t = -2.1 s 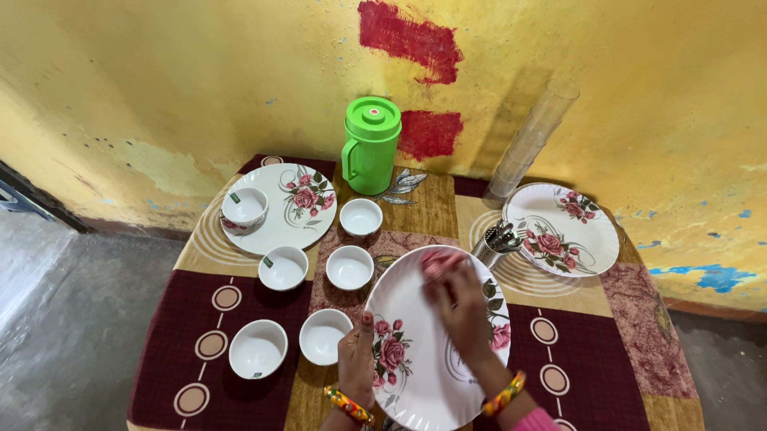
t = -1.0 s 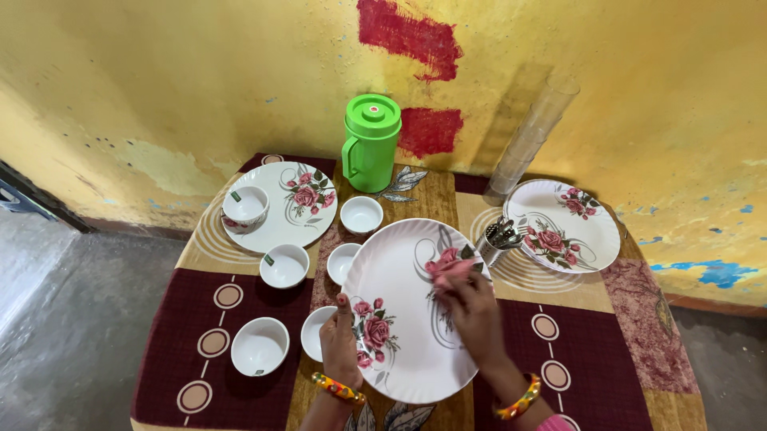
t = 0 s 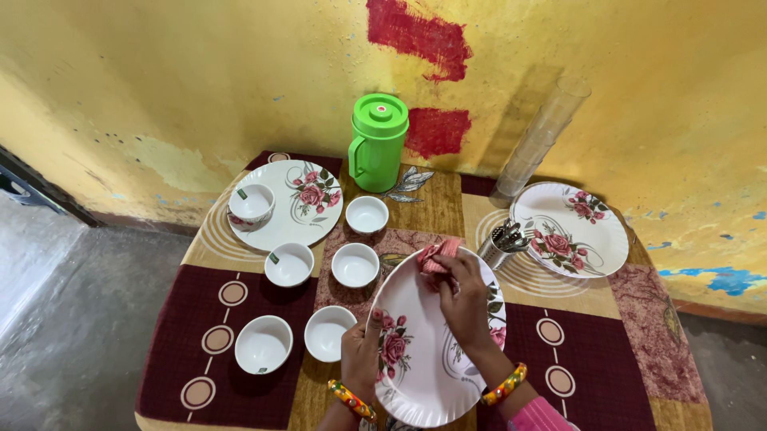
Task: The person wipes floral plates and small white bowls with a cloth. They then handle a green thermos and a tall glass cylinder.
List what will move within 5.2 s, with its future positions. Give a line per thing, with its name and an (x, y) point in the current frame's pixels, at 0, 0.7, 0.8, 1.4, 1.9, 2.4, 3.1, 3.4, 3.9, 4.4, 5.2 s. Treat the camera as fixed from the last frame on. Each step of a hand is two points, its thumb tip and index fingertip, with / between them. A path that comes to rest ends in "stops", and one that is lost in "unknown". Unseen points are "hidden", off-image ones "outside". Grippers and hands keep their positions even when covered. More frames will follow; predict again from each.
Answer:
white plate with pink roses: (435, 335) (435, 329) (438, 327) (435, 331) (438, 335) (422, 329) (422, 325) (425, 325) (429, 333) stops
small pink cloth: (437, 257) (495, 269) (495, 266) (447, 271) (428, 273) (474, 276) (388, 345) (471, 303) (427, 321) (405, 334) (441, 293)
left hand: (376, 312)/(393, 327) (382, 317)/(398, 326) (380, 319)/(399, 324) (399, 331)/(405, 342) (402, 333)/(403, 331) (381, 324)/(389, 332) (354, 315)/(381, 319) (357, 313)/(376, 322) (360, 318)/(387, 324) (361, 320)/(392, 323) (366, 321)/(386, 326)
right hand: (435, 280)/(429, 264) (497, 283)/(500, 257) (498, 281)/(500, 258) (454, 285)/(463, 258) (435, 292)/(433, 266) (478, 288)/(476, 273) (404, 369)/(386, 340) (472, 324)/(472, 306) (434, 341)/(429, 323) (413, 355)/(405, 341) (443, 317)/(440, 300)

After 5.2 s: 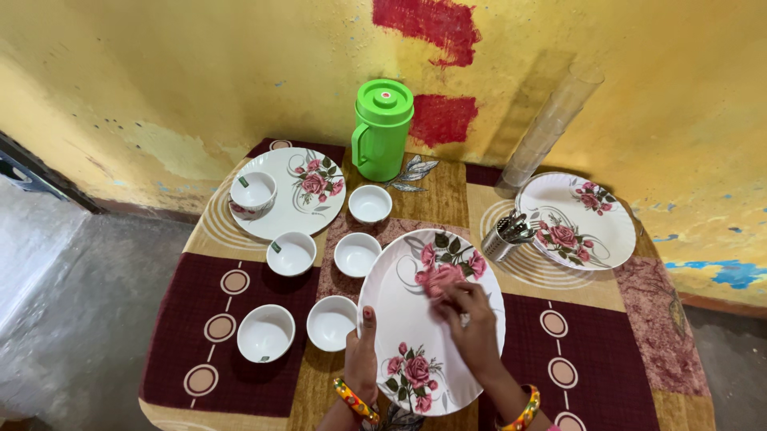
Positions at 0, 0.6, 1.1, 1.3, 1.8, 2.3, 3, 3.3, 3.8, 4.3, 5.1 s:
white plate with pink roses: (431, 321) (424, 318) (414, 312) (422, 315) (423, 318) (429, 316) (430, 322) (434, 330) (430, 323) (432, 329) (397, 308)
small pink cloth: (441, 281) (464, 276) (388, 347) (435, 288) (383, 331) (466, 274) (456, 283) (399, 322) (398, 324) (403, 315) (434, 316)
left hand: (365, 308)/(385, 314) (355, 313)/(381, 315) (342, 309)/(377, 313) (349, 310)/(385, 315) (350, 302)/(387, 316) (355, 299)/(389, 311) (358, 302)/(395, 315) (365, 306)/(399, 328) (363, 304)/(395, 326) (369, 305)/(401, 320) (337, 305)/(355, 318)
right hand: (442, 305)/(439, 288) (467, 295)/(466, 278) (402, 376)/(392, 354) (437, 312)/(433, 294) (396, 356)/(379, 337) (468, 290)/(464, 271) (455, 307)/(451, 286) (415, 344)/(404, 326) (416, 346)/(406, 326) (412, 344)/(402, 320) (441, 336)/(440, 321)

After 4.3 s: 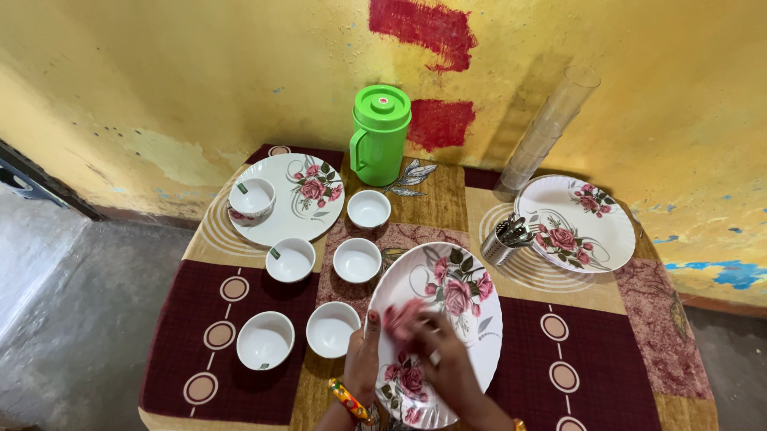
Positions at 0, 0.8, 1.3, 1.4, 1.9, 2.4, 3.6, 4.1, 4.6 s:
white plate with pink roses: (434, 335) (399, 314) (408, 311) (415, 320) (443, 327) (409, 299) (450, 341) (442, 328) (432, 317)
small pink cloth: (404, 321) (436, 321) (411, 298) (441, 282) (394, 307) (431, 353) (479, 330) (432, 289) (453, 289)
left hand: (370, 312)/(402, 326) (338, 311)/(356, 324) (332, 308)/(366, 311) (336, 310)/(372, 313) (367, 303)/(400, 311) (331, 285)/(368, 284) (448, 365)/(446, 340) (388, 299)/(400, 320) (356, 295)/(383, 299)
right hand: (413, 350)/(403, 326) (442, 341)/(441, 327) (410, 320)/(408, 302) (442, 307)/(442, 289) (407, 333)/(391, 314) (443, 382)/(432, 353) (504, 341)/(469, 322) (433, 315)/(430, 282) (443, 313)/(445, 302)

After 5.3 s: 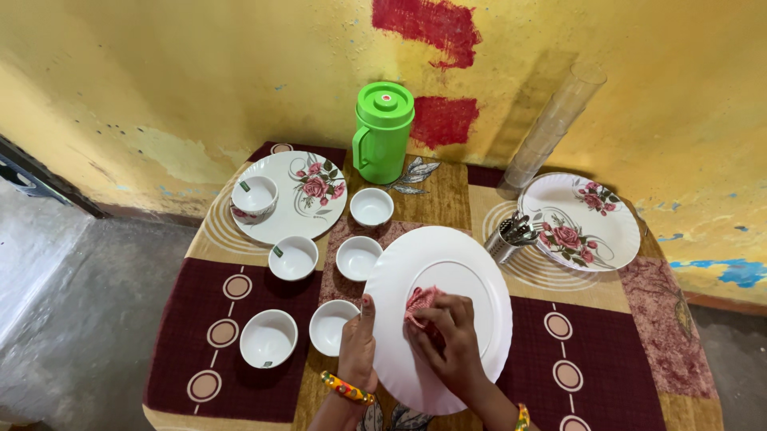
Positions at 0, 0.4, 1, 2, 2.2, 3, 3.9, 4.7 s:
white plate with pink roses: (437, 320) (446, 327) (443, 330) (444, 336) (442, 329) (448, 332) (443, 328) (450, 335)
small pink cloth: (421, 308) (428, 264) (422, 257) (461, 241) (458, 246) (444, 267) (439, 264) (509, 258)
left hand: (364, 298)/(390, 309) (376, 302)/(387, 332) (380, 306)/(392, 337) (412, 329)/(418, 333) (407, 330)/(412, 341) (429, 356)/(430, 342) (424, 352)/(425, 344) (431, 375)/(434, 355)
right hand: (418, 329)/(423, 313) (426, 294)/(422, 269) (417, 293)/(406, 263) (453, 274)/(447, 244) (506, 270)/(500, 256) (453, 290)/(438, 264) (441, 299)/(430, 269) (516, 267)/(505, 249)

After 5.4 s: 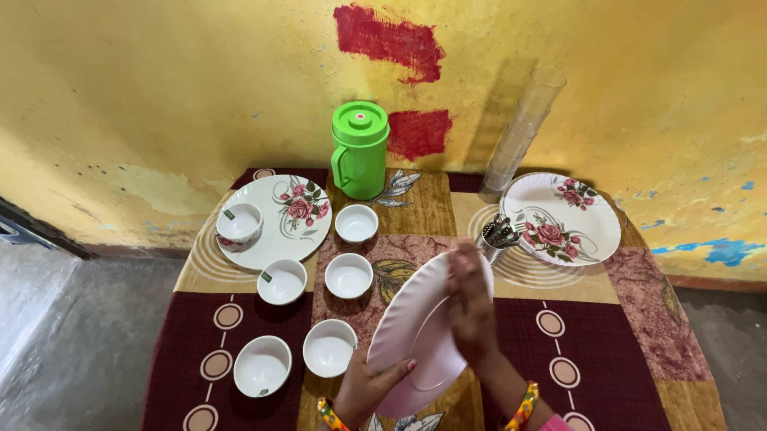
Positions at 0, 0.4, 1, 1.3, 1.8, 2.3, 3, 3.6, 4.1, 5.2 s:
white plate with pink roses: (429, 333) (426, 334) (413, 323) (399, 305) (398, 316) (412, 310) (421, 315) (444, 350) (429, 339) (410, 313)
small pink cloth: (459, 257) (444, 274) (423, 297) (412, 308) hidden hidden (494, 296) (525, 300) (463, 272) (406, 295)
left hand: (411, 367)/(411, 351) (410, 369)/(411, 356) (391, 354)/(390, 345) (361, 325)/(358, 317) (345, 327)/(356, 315) (353, 326)/(364, 314) (363, 337)/(382, 339) (365, 331)/(386, 325) (346, 324)/(376, 312) (323, 312)/(359, 295)
right hand: (460, 278)/(456, 251) (472, 257)/(471, 233) (478, 272)/(476, 249) (413, 339)/(406, 306) (437, 303)/(433, 274) (441, 289)/(436, 258) (504, 277)/(495, 269) (543, 275)/(531, 276) (463, 296)/(458, 263) (411, 343)/(389, 312)

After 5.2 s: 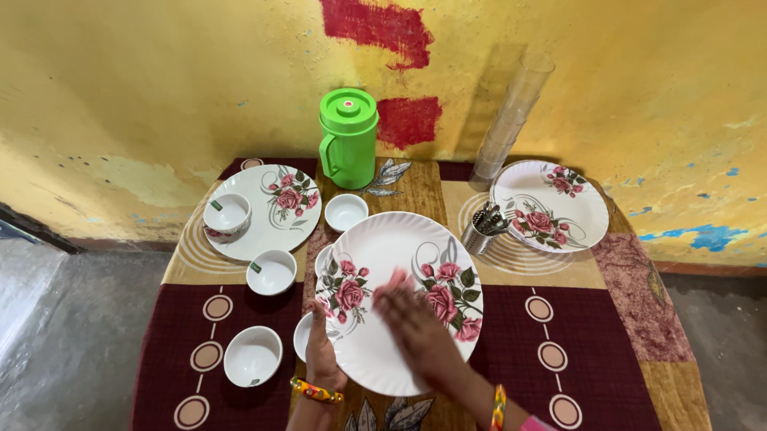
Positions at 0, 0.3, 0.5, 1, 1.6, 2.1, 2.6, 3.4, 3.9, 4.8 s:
white plate with pink roses: (400, 303) (393, 303) (401, 305) (407, 312) (407, 315) (392, 299) (416, 319) (404, 292) (398, 300) (425, 329)
small pink cloth: (395, 285) (400, 286) (396, 284) (383, 290) (379, 290) (438, 282) (412, 229) (366, 295) (432, 270) (434, 234)
left hand: (312, 303)/(349, 286) (309, 302)/(344, 283) (313, 302)/(355, 283) (322, 305)/(361, 289) (331, 303)/(367, 292) (310, 302)/(345, 287) (339, 308)/(376, 301) (328, 283)/(362, 268) (313, 297)/(347, 284) (343, 312)/(380, 306)
right hand: (401, 333)/(378, 302) (404, 323)/(400, 289) (373, 359)/(378, 304) (365, 374)/(364, 311) (361, 369)/(366, 304) (414, 325)/(432, 278) (382, 305)/(394, 241) (361, 376)/(362, 305) (405, 327)/(424, 271) (396, 290)/(423, 236)

